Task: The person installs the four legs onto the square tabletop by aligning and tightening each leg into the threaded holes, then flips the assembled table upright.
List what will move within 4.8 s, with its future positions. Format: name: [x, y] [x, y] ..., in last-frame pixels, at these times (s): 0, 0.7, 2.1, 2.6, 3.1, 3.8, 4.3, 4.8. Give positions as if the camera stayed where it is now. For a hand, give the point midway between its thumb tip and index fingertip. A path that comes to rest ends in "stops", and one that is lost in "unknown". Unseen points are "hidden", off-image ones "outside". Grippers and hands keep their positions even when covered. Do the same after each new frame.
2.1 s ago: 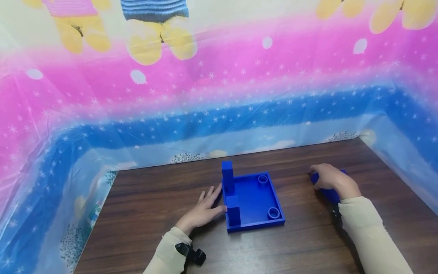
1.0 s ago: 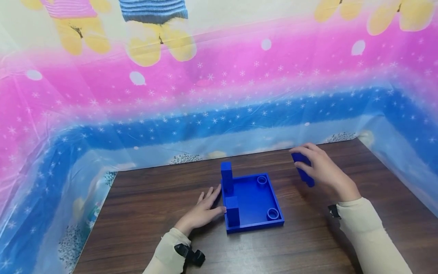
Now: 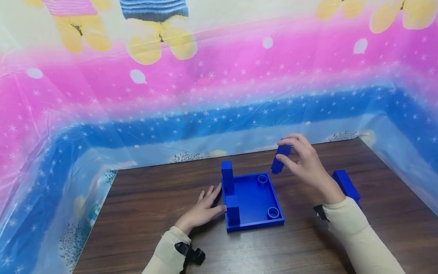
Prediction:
blue square table leg: [281, 158] [271, 163] [264, 168] stops
right hand: [271, 151] [261, 156] [254, 158] stops

